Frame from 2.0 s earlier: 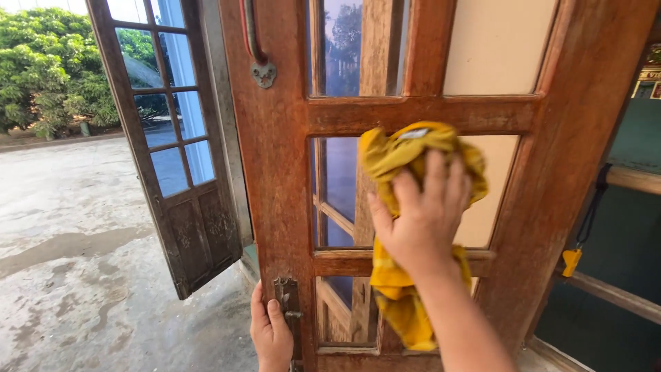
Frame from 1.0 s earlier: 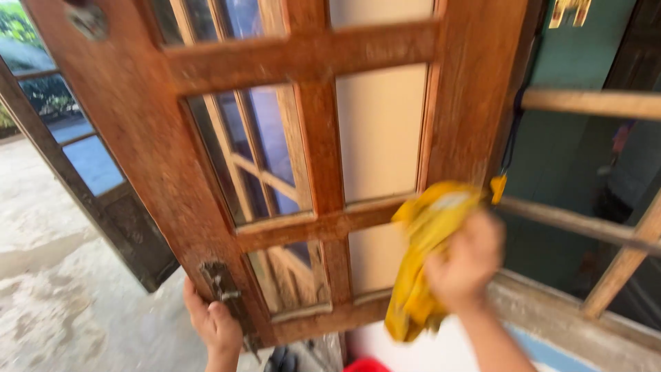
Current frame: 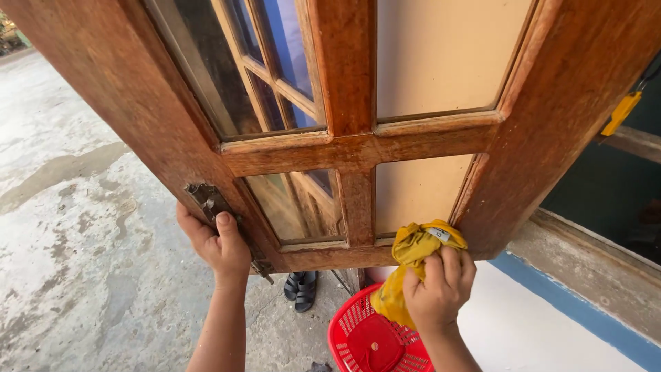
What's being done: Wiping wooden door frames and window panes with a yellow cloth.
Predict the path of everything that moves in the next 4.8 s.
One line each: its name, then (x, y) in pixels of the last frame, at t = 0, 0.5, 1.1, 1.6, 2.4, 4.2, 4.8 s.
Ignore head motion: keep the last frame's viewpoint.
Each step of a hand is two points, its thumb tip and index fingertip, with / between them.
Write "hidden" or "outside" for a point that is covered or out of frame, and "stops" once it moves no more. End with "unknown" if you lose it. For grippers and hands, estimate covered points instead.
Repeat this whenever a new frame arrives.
yellow cloth: (415, 258) (403, 274) (298, 286) (301, 279) (274, 272) (112, 41) (91, 19)
reddish-brown varnished window shutter: (349, 98) (348, 98) (363, 107) (354, 109) (367, 91) hidden hidden
left hand: (222, 216)/(189, 190) (215, 215)/(179, 191) (216, 209)/(172, 187) (214, 213)/(170, 189) (218, 216)/(171, 192) unknown
right hand: (418, 259)/(427, 251) (412, 266)/(423, 254) (302, 281)/(309, 262) (298, 281)/(305, 262) (290, 282)/(283, 263) (97, 15)/outside outside

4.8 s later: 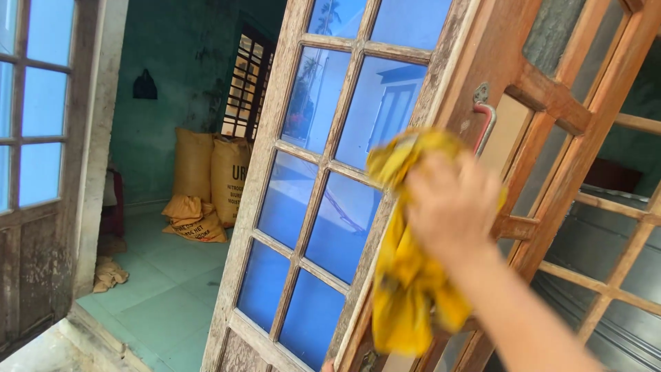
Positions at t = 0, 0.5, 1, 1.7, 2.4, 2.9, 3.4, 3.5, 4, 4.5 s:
yellow cloth: (408, 243) (405, 248) (384, 339) outside outside outside outside outside outside outside
reddish-brown varnished window shutter: hidden hidden (493, 229) (472, 281) (478, 262) (453, 290) (446, 288) (443, 290) (423, 269) (400, 239)
right hand: (416, 193)/(418, 180) (416, 225)/(412, 206) (398, 355)/(400, 337) outside outside outside outside outside outside outside

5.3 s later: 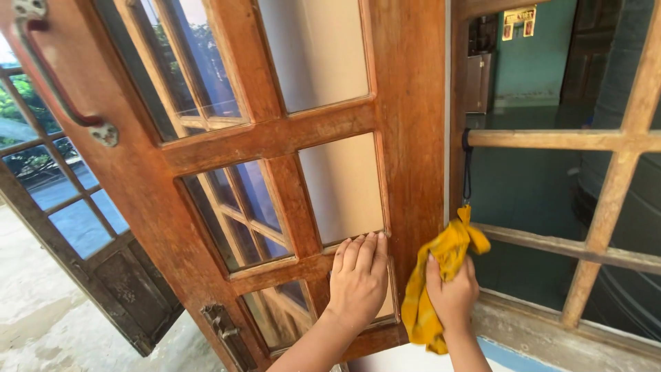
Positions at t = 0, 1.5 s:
yellow cloth: (434, 274) (375, 212)
reddish-brown varnished window shutter: (279, 145) (262, 139)
left hand: (382, 261)/(379, 234) (302, 158)/(286, 122)
right hand: (433, 256)/(445, 250) (375, 186)/(375, 163)

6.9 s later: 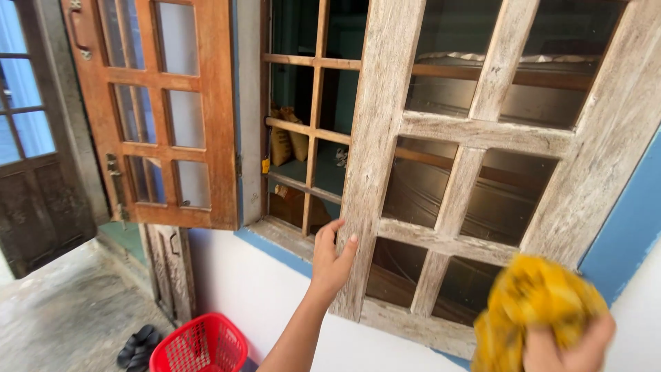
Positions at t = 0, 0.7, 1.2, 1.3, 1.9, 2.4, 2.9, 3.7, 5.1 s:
yellow cloth: (532, 308) (437, 202) (422, 206) (444, 212) (400, 205) (391, 262) (410, 197) (493, 227) (453, 232)
weathered grey window shutter: (480, 139) (507, 135) (504, 138) (507, 133) (482, 138) (481, 147) (489, 147) (482, 134) (472, 151)
left hand: (354, 238)/(344, 223) (355, 210)/(335, 185) (359, 206)/(338, 183) (360, 205)/(338, 182) (355, 208)/(333, 184) (353, 204)/(333, 180) (356, 207)/(334, 182) (352, 204)/(333, 180) (343, 207)/(324, 184)
right hand: (516, 283)/(569, 266) (437, 170)/(435, 154) (429, 165)/(431, 146) (442, 172)/(453, 154) (401, 160)/(406, 142) (398, 231)/(388, 220) (403, 183)/(409, 150) (500, 182)/(499, 162) (455, 213)/(476, 183)

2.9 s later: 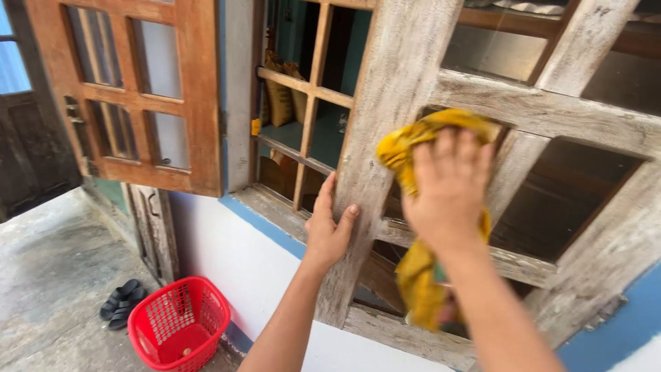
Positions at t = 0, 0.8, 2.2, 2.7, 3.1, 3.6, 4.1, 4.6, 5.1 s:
yellow cloth: (423, 202) (523, 243) (473, 248) (412, 315) (368, 297) (357, 321) (360, 315) (380, 331) (420, 332)
weathered grey window shutter: (527, 139) (520, 121) (503, 143) (478, 180) (477, 209) (476, 211) (472, 220) (467, 218) (451, 211)
left hand: (356, 205)/(332, 173) (351, 201)/(330, 171) (341, 205)/(319, 175) (312, 264)/(292, 247) (320, 286)/(309, 274) (318, 290)/(306, 276) (318, 291)/(307, 277) (319, 290)/(309, 277) (313, 288)/(302, 274)
right hand: (415, 182)/(427, 143) (539, 188)/(542, 164) (476, 223)/(510, 191) (413, 307)/(421, 286) (363, 278)/(364, 261) (364, 306)/(359, 296) (373, 313)/(370, 298) (390, 337)/(385, 328) (432, 313)/(437, 308)

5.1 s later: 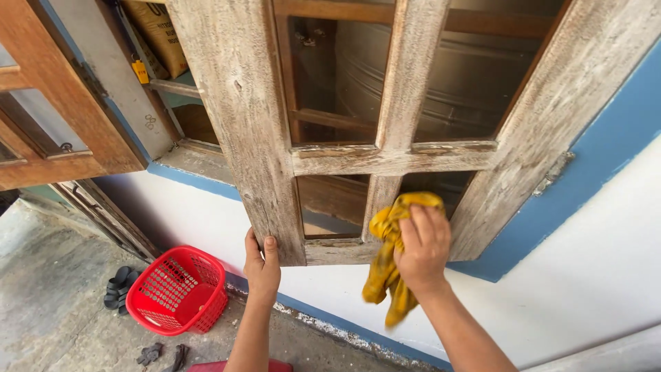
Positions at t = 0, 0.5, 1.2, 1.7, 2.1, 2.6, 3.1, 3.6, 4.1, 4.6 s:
yellow cloth: (393, 248) (417, 267) (404, 269) (450, 202) (543, 171) (455, 230) (386, 267) (390, 272) (384, 293) (324, 285)
weathered grey window shutter: (401, 103) (388, 96) (376, 83) (376, 84) (368, 102) (368, 117) (381, 125) (395, 129) (415, 129) (415, 143)
left hand: (270, 236)/(257, 224) (269, 235)/(255, 223) (266, 234)/(250, 222) (261, 237)/(246, 224) (259, 241)/(241, 229) (263, 245)/(250, 230) (267, 244)/(249, 230) (271, 251)/(250, 238) (277, 248)/(261, 233) (275, 249)/(259, 235)
right hand: (401, 226)/(406, 219) (428, 218)/(431, 206) (414, 247)/(413, 234) (443, 173)/(454, 149) (588, 121)/outside (452, 224)/(471, 205) (387, 266)/(400, 253) (394, 278)/(402, 260) (386, 282)/(397, 264) (325, 276)/(330, 257)

